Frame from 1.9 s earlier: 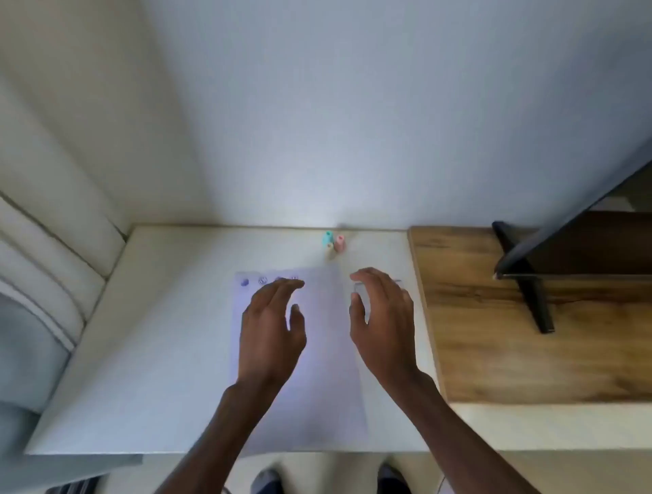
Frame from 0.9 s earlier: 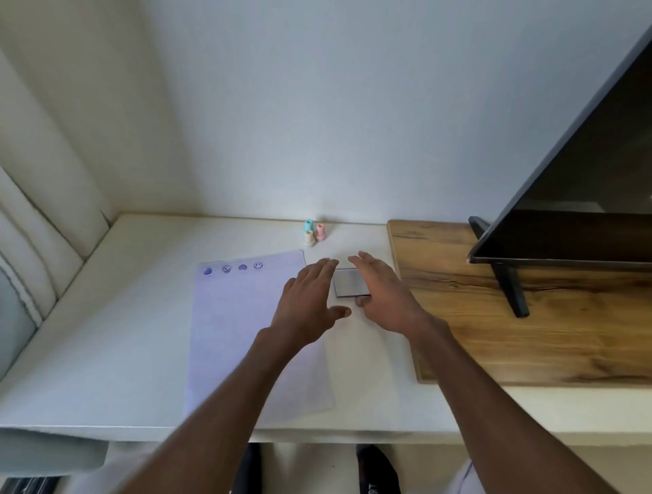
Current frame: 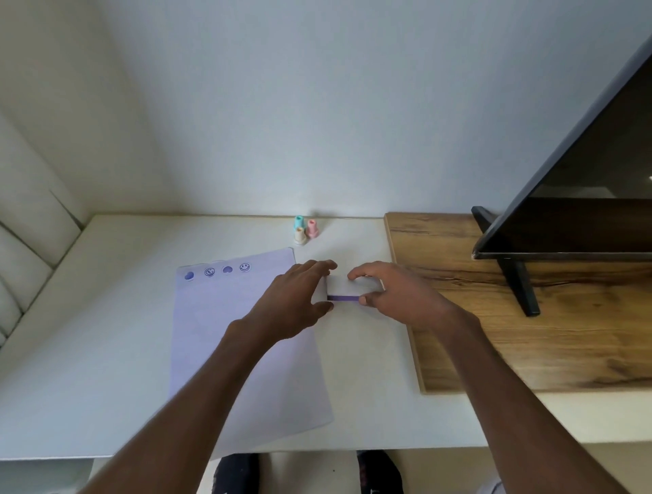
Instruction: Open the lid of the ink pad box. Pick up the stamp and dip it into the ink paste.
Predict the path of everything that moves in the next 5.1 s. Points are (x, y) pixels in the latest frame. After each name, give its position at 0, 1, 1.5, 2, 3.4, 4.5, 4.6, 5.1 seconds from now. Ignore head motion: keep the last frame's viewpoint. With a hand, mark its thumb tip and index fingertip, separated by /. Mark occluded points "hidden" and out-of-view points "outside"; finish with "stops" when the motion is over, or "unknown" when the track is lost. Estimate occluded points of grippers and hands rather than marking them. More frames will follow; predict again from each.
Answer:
ink pad box lid: (348, 285) (353, 268) (354, 268) (342, 270) stops
cream stamp: (301, 236) (301, 236) (301, 236) (301, 236) (328, 250) (330, 257) (330, 256) (348, 251)
orange stamp cap: hidden hidden hidden hidden (319, 250) (323, 256) (323, 256) (318, 274)
left hand: (333, 303)/(335, 262) (332, 313)/(328, 248) (333, 313)/(330, 250) (320, 303)/(307, 256) (293, 231)/(304, 248) (329, 264)/(323, 266) (329, 261)/(323, 265) (316, 268)/(320, 269)
right hand: (360, 301)/(350, 275) (371, 259)/(366, 252) (381, 277)/(374, 248) (383, 256)/(378, 239) (336, 253)/(337, 249) (332, 250)/(329, 264) (334, 248)/(331, 263) (353, 251)/(348, 243)

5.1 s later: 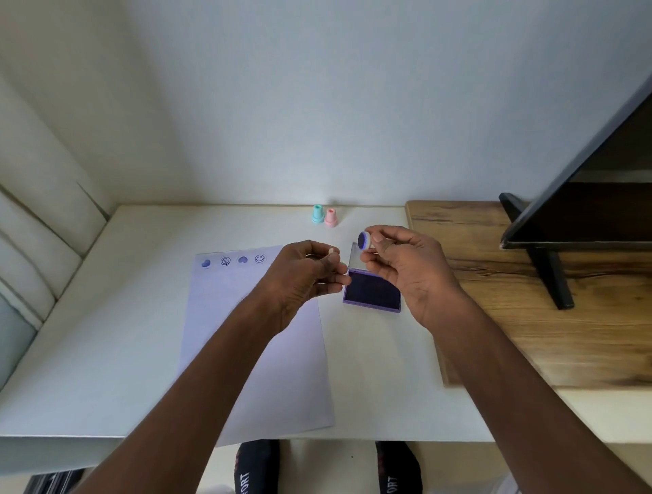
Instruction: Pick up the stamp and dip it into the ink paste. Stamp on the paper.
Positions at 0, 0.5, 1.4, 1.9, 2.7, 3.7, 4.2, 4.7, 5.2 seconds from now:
cream stamp: (368, 240) (377, 272) hidden hidden (288, 248) (275, 258) (281, 250) (286, 241) (293, 232)
orange stamp cap: (337, 264) (333, 279) (331, 284) (305, 261) hidden hidden hidden hidden hidden
left hand: (335, 258)/(339, 259) (336, 287)/(332, 274) (336, 294)/(331, 281) (302, 272)/(306, 258) (256, 306)/(248, 273) (258, 308)/(254, 270) (259, 314)/(255, 273) (256, 311)/(254, 269) (266, 302)/(255, 267)
right hand: (374, 241)/(369, 233) (381, 266)/(384, 266) (357, 299)/(362, 269) (374, 288)/(368, 279) (292, 249)/(286, 237) (286, 254)/(277, 240) (294, 256)/(283, 260) (292, 256)/(282, 258) (301, 234)/(294, 236)

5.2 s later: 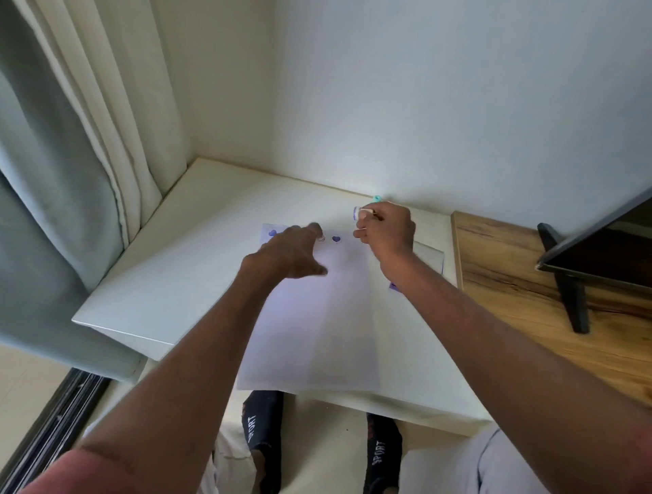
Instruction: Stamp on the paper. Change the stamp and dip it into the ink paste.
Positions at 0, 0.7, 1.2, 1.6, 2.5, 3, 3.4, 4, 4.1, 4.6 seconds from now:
cream stamp: (362, 214) (416, 227) (396, 222) (400, 225) (404, 244) (405, 240) (375, 225) (332, 203) (321, 199) (311, 202)
orange stamp cap: hidden hidden (377, 215) (390, 223) (399, 242) (399, 236) (373, 225) hidden hidden hidden
left hand: (327, 269)/(318, 238) (363, 227)/(369, 220) (380, 215)/(380, 207) (391, 226)/(391, 221) (408, 249)/(396, 222) (403, 244)/(403, 229) (374, 229)/(371, 230) (323, 275)/(302, 233) (324, 275)/(302, 232) (323, 267)/(302, 232)
right hand: (366, 218)/(360, 218) (413, 234)/(411, 225) (402, 228)/(400, 212) (408, 228)/(405, 216) (399, 238)/(399, 245) (399, 234)/(397, 239) (388, 229)/(387, 225) (340, 200)/(336, 193) (325, 197)/(321, 190) (327, 206)/(332, 173)

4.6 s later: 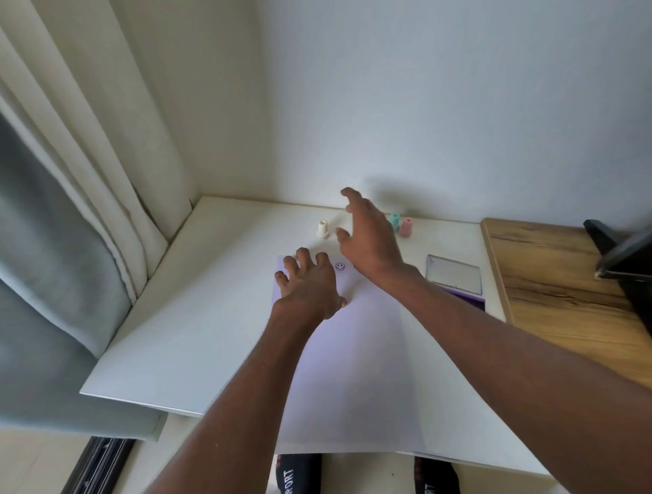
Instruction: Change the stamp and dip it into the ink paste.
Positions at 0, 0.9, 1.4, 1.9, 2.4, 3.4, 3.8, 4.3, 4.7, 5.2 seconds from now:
pink stamp: (405, 227) (419, 219) (441, 254) (429, 244) (426, 242) (457, 300) (447, 303) (451, 289) (455, 275) (461, 256)
yellow stamp cap: hidden hidden (434, 252) (422, 243) (420, 242) (413, 309) (414, 311) (404, 302) (396, 294) (386, 284)
left hand: (345, 301)/(317, 263) (385, 277)/(379, 256) (422, 256)/(419, 258) (438, 242)/(430, 233) (422, 247)/(421, 246) (405, 314)/(423, 295) (402, 316)/(424, 301) (402, 316)/(423, 300) (405, 318)/(423, 301) (385, 293)/(392, 280)
right hand: (341, 233)/(342, 196) (414, 222)/(418, 223) (439, 259)/(429, 257) (432, 243)/(423, 243) (432, 243)/(422, 241) (462, 297)/(464, 300) (445, 301)/(449, 291) (443, 305)/(446, 292) (444, 306)/(449, 288) (461, 263)/(451, 260)

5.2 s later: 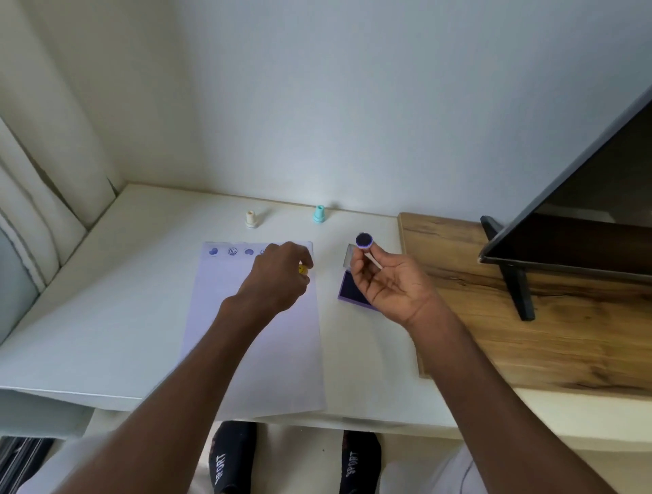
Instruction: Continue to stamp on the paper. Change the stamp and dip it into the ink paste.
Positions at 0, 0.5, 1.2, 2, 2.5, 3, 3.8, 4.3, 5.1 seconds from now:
pink stamp: (365, 243) (311, 227) (286, 248) (285, 248) (287, 247) (302, 239) (322, 245) (318, 248) (311, 251)
yellow stamp cap: (303, 269) hidden hidden hidden hidden hidden (305, 249) (308, 247) (305, 256)
left hand: (301, 277)/(309, 265) (261, 302)/(262, 282) (256, 300)/(258, 286) (258, 300)/(257, 286) (258, 298)/(257, 283) (265, 301)/(261, 275) (308, 252)/(306, 249) (307, 247)/(306, 250) (308, 245)/(304, 248)
right hand: (365, 249)/(358, 247) (309, 231)/(301, 227) (284, 247)/(289, 246) (285, 248)/(288, 249) (288, 248)/(286, 247) (298, 234)/(309, 238) (324, 243)/(326, 237) (316, 245)/(316, 236) (314, 248)/(307, 240)

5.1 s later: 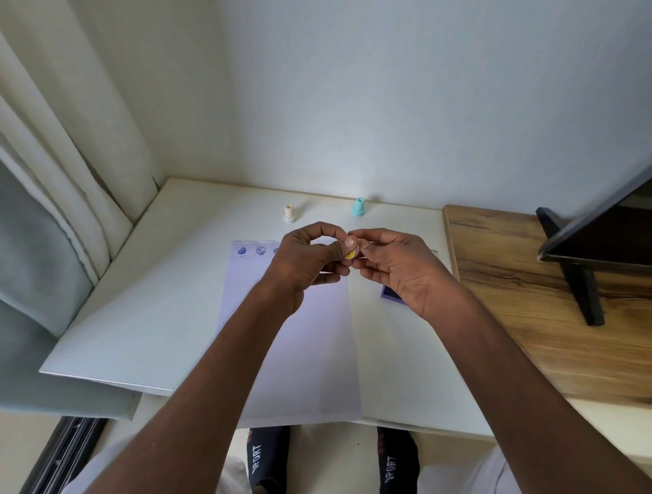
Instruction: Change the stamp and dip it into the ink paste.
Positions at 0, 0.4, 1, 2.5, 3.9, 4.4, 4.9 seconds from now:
pink stamp: (354, 247) (349, 236) (347, 239) (308, 213) stops
teal stamp: (359, 207) (359, 207) (359, 207) (359, 207) (359, 207) (362, 213) (395, 236)
yellow stamp cap: (349, 254) (346, 248) (341, 241) hidden hidden hidden hidden
left hand: (353, 242)/(348, 245) (342, 230)/(344, 238) (335, 240)/(335, 243) (358, 287)/(346, 261) (359, 286)/(351, 258) (365, 231)/(352, 222) (402, 241)/(396, 231)
right hand: (359, 245)/(351, 236) (344, 237)/(344, 230) (354, 237)/(346, 230) (423, 250)/(418, 238) (363, 209)/(367, 188) (376, 212)/(372, 210) (404, 237)/(394, 237)

